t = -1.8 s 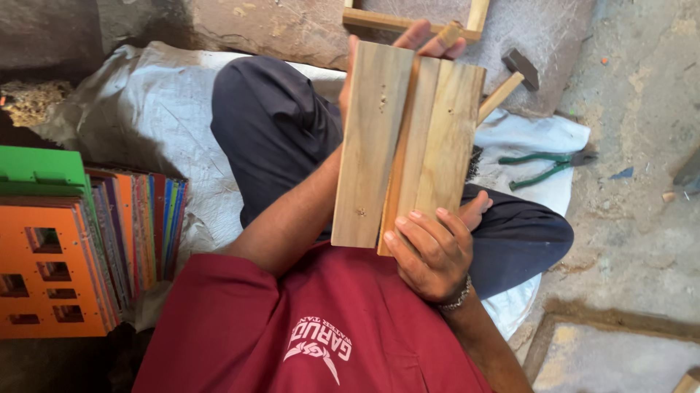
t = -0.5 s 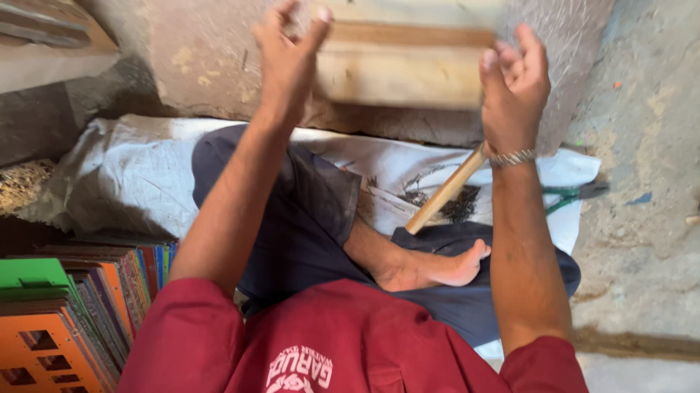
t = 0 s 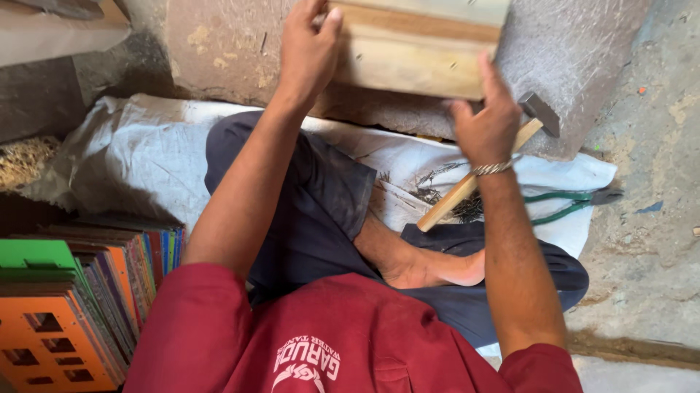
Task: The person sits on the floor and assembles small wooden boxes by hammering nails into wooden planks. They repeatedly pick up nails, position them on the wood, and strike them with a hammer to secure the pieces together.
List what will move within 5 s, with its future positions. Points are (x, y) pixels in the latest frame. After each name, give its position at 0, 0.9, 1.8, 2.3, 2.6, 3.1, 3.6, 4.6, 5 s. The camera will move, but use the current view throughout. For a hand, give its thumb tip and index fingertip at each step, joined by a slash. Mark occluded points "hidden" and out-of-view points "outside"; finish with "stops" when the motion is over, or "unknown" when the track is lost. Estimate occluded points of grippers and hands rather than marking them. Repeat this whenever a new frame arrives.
set of wooden planks: (416, 38) (389, 31) (427, 54) (442, 39) (444, 30) (454, 40) (444, 37) (422, 3) (418, 19)
left hand: (336, 12)/(332, 1) (320, 11)/outside unknown
right hand: (451, 97)/(486, 54) (436, 114)/(497, 77) (448, 113)/(482, 84) (459, 113)/(493, 83) (469, 114)/(502, 83) (500, 83)/(496, 103) (506, 98)/(503, 87) (488, 90)/(511, 75) (502, 140)/(534, 138)

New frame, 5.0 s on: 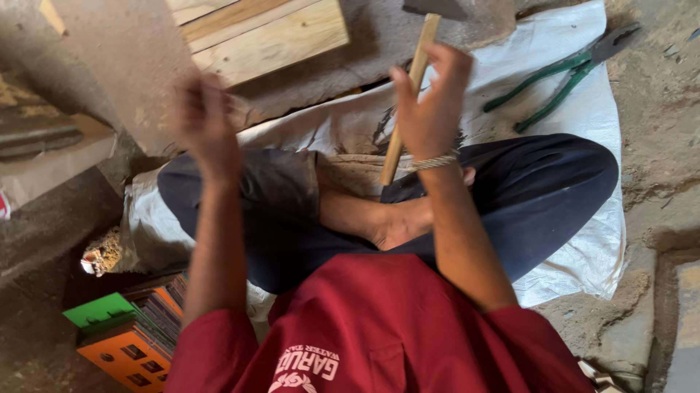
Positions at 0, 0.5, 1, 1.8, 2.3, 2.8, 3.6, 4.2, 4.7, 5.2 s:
wooden-handled hammer: (417, 71) (468, 73) (465, 75) (479, 69) (481, 72) (459, 63) outside outside outside outside
small metal nail: hidden hidden (373, 122) outside outside outside outside outside outside hidden
left hand: (219, 86)/(222, 88) (377, 131)/(367, 125) (385, 122)/(378, 120) outside outside outside outside outside outside outside
right hand: (389, 79)/(423, 58) (493, 104)/(476, 75) (501, 97)/(474, 78) (500, 106)/(486, 88) (500, 112)/(486, 90) (456, 130)/(458, 96) (395, 79)/(416, 24) (395, 73)/(407, 17) (398, 71)/(408, 16) (406, 70)/(414, 20)

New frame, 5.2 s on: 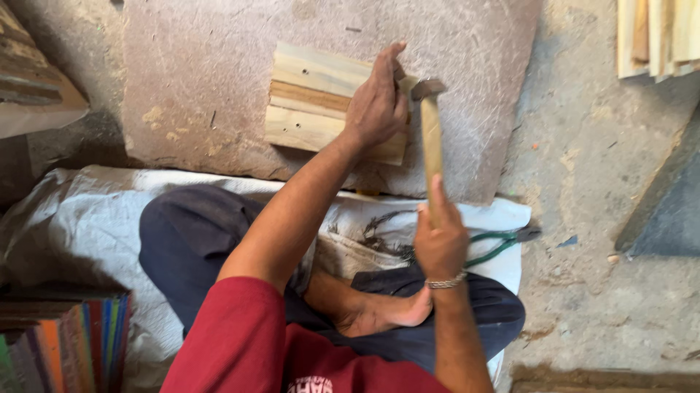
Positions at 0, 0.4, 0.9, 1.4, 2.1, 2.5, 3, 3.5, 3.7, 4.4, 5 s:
wooden-handled hammer: (431, 140) (619, 284) (441, 153) (448, 154) (461, 174) (447, 179) (447, 179) (447, 179) (447, 179) (447, 179) (440, 179)
small metal nail: hidden hidden hidden hidden hidden (367, 214) (372, 224) (366, 150) (384, 114) (395, 119) (385, 116)
left hand: (398, 84)/(395, 42) (387, 81)/(387, 41) (383, 50)/(381, 5) (374, 230)/(376, 221) (379, 238)/(380, 235) (367, 214)/(369, 211) (367, 219)/(370, 218) (365, 154)/(363, 152) (381, 121)/(382, 114) (390, 120)/(389, 119) (382, 114)/(382, 112)
right hand: (428, 203)/(450, 177) (461, 235)/(462, 242) (411, 198)/(443, 176) (417, 191)/(432, 178) (425, 210)/(446, 205) (379, 223)/(379, 215) (379, 233)/(385, 215) (383, 237)/(391, 218) (384, 236)/(391, 220) (407, 226)/(415, 214) (424, 209)/(430, 196)

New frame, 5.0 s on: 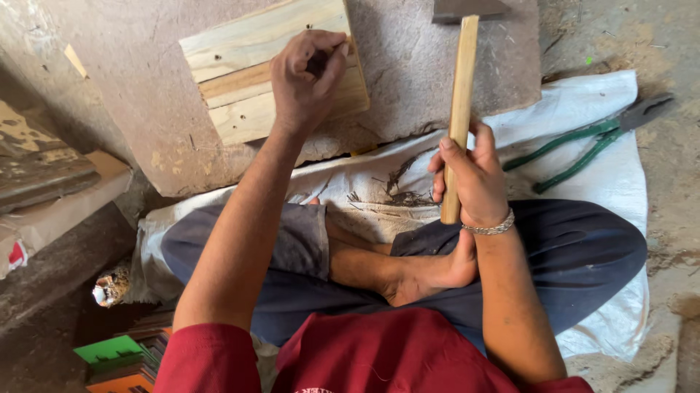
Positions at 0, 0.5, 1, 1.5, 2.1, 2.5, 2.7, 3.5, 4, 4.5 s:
wooden-handled hammer: (463, 87) (414, 118) (411, 119) (415, 112) (410, 106) (421, 99) (424, 91) (421, 91) (412, 95) (412, 114)
small metal nail: (348, 42) (349, 36) (349, 39) (358, 33) (354, 39) (361, 34) stops
left hand: (343, 41)/(341, 39) (344, 43)/(339, 39) (344, 42)/(340, 39) (350, 38)/(345, 34) (351, 38)/(349, 40) stops
right hand: (444, 140)/(457, 117) (397, 184)/(407, 144) (395, 180)/(406, 142) (399, 178)/(410, 141) (403, 180)/(412, 144) (402, 172)/(413, 137) (403, 166)/(420, 131) (402, 162)/(427, 125) (401, 167)/(425, 131) (401, 186)/(423, 151)

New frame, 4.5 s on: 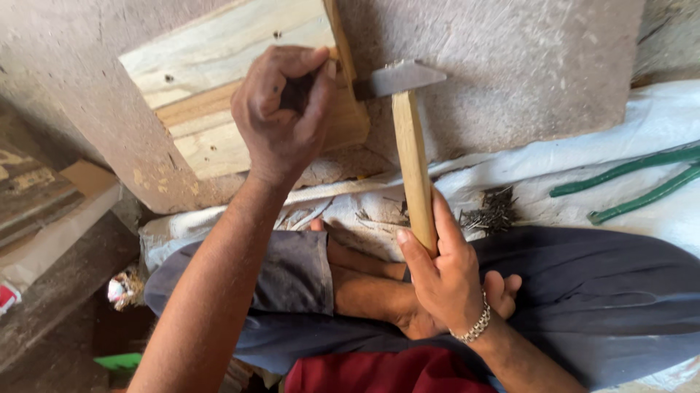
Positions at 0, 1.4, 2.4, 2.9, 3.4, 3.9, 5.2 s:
set of wooden planks: (235, 85) (235, 85) (235, 85) (235, 85) (235, 85) (235, 85) (251, 81)
wooden-handled hammer: (412, 144) (424, 120) (384, 109) (386, 121) (393, 119) (430, 110) (475, 78)
small metal nail: (331, 57) (309, 58) (313, 64) hidden hidden hidden hidden
left hand: (326, 63)/(317, 65) (316, 72)/(296, 45) (325, 73)/(252, 5) (306, 69)/(252, 21) (311, 61)/(271, 25) (285, 39)/(246, 8) (207, 158)/(216, 150)
right hand: (405, 234)/(431, 186) (404, 244)/(424, 205) (387, 225)/(392, 181) (395, 222)/(403, 182) (392, 222)/(398, 183) (420, 215)/(432, 173) (330, 144)/(334, 119)

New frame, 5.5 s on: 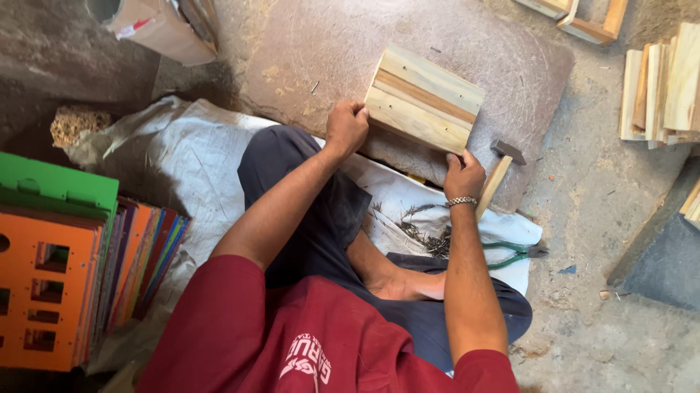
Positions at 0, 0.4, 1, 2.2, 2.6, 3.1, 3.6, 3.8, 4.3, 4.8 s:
wooden-handled hammer: (494, 180) (494, 180) (494, 180) (494, 180) (494, 180) (494, 180) (494, 180) (494, 180) (497, 191) (498, 194)
small metal nail: hidden hidden hidden (455, 238) (482, 233) (479, 149) (496, 144) (496, 144) (487, 143) (488, 147)
left hand: (365, 109)/(364, 108) (373, 111)/(365, 95) (430, 257)/(432, 253) (452, 247)/(457, 233) (479, 233)/(480, 228) (479, 147)/(482, 148) (491, 146)/(500, 142) (490, 145)/(500, 142) (481, 143)/(492, 141) (483, 147)/(495, 142)
right hand: (450, 154)/(456, 150) (460, 180)/(479, 167) (479, 230)/(493, 229) (480, 240)/(472, 242) (486, 233)/(477, 235) (495, 231)/(485, 228) (506, 233)/(498, 229) (511, 234)/(508, 231) (492, 230)/(500, 223) (504, 223)/(511, 203)

